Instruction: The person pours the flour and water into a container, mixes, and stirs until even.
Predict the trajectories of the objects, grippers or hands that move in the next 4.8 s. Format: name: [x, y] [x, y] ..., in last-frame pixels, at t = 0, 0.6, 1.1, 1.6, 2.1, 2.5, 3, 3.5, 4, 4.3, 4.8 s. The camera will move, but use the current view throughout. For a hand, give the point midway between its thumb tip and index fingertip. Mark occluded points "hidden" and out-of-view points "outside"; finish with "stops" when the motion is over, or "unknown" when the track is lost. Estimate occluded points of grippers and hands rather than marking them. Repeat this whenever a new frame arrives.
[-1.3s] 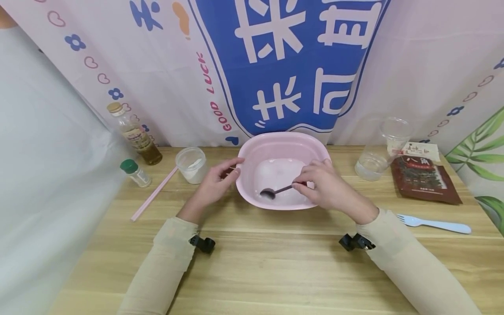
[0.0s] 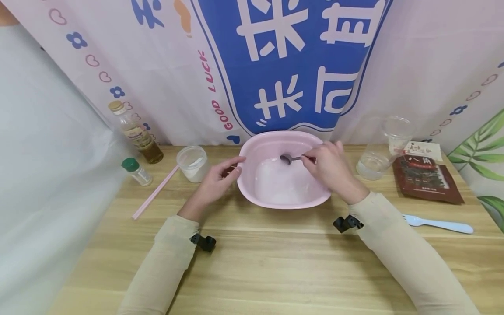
dark brown spoon: [295, 158] [287, 157] [302, 158] [297, 159] [276, 169] [290, 159] [303, 161] [297, 174] [305, 158] [313, 162] [301, 165]
right hand: [294, 159] [291, 159] [302, 160] [295, 160] [281, 170] [293, 162] [306, 163] [303, 170] [309, 158] [317, 162] [306, 167]

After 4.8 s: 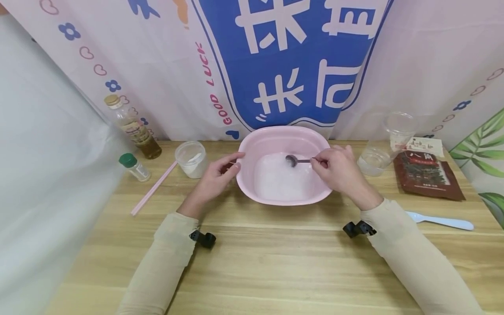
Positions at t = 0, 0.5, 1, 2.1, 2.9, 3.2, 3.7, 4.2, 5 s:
dark brown spoon: [302, 161] [299, 170] [301, 181] [295, 169] [297, 164] [301, 173] [299, 164] [286, 176] [293, 177]
right hand: [306, 163] [312, 167] [310, 174] [304, 165] [303, 162] [310, 168] [306, 162] [297, 170] [302, 170]

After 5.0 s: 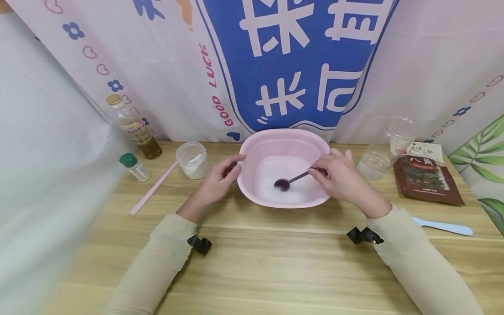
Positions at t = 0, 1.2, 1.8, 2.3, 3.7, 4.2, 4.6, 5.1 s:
dark brown spoon: [294, 179] [319, 168] [307, 173] [310, 171] [304, 173] [301, 173] [295, 182] [296, 173]
right hand: [303, 173] [320, 164] [314, 168] [318, 166] [309, 169] [307, 169] [304, 176] [303, 173]

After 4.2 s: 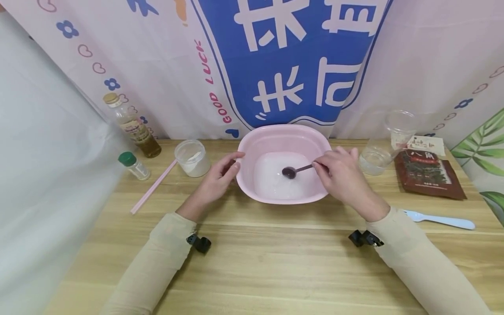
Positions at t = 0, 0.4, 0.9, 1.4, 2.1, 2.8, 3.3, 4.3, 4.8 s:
dark brown spoon: [300, 170] [294, 179] [295, 170] [296, 182] [303, 158] [277, 174] [296, 179] [274, 181] [307, 175]
right hand: [306, 166] [302, 173] [301, 170] [304, 175] [304, 159] [284, 177] [307, 175] [283, 182] [314, 170]

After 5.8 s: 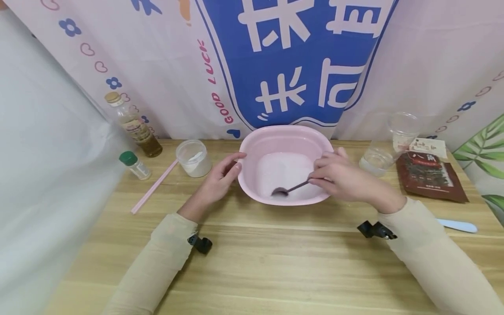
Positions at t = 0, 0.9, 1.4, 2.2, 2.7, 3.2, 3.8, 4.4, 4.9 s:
dark brown spoon: [292, 189] [280, 181] [318, 172] [285, 176] [292, 190] [286, 164] [307, 179] [300, 160] [300, 183]
right hand: [303, 183] [291, 182] [325, 172] [293, 175] [302, 183] [292, 166] [311, 167] [303, 159] [303, 171]

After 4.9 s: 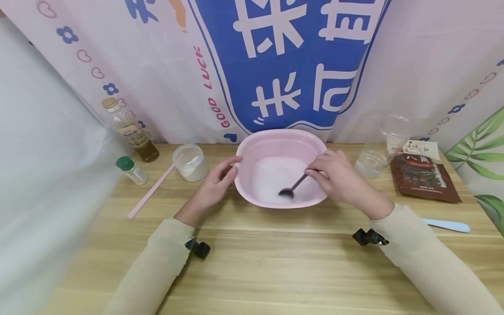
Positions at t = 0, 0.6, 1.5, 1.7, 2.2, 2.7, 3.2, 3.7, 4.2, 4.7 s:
dark brown spoon: [296, 186] [297, 163] [294, 165] [304, 169] [276, 179] [304, 173] [284, 171] [288, 179] [294, 168] [284, 187]
right hand: [299, 173] [302, 163] [300, 165] [311, 166] [287, 174] [312, 170] [295, 170] [299, 176] [304, 168] [296, 182]

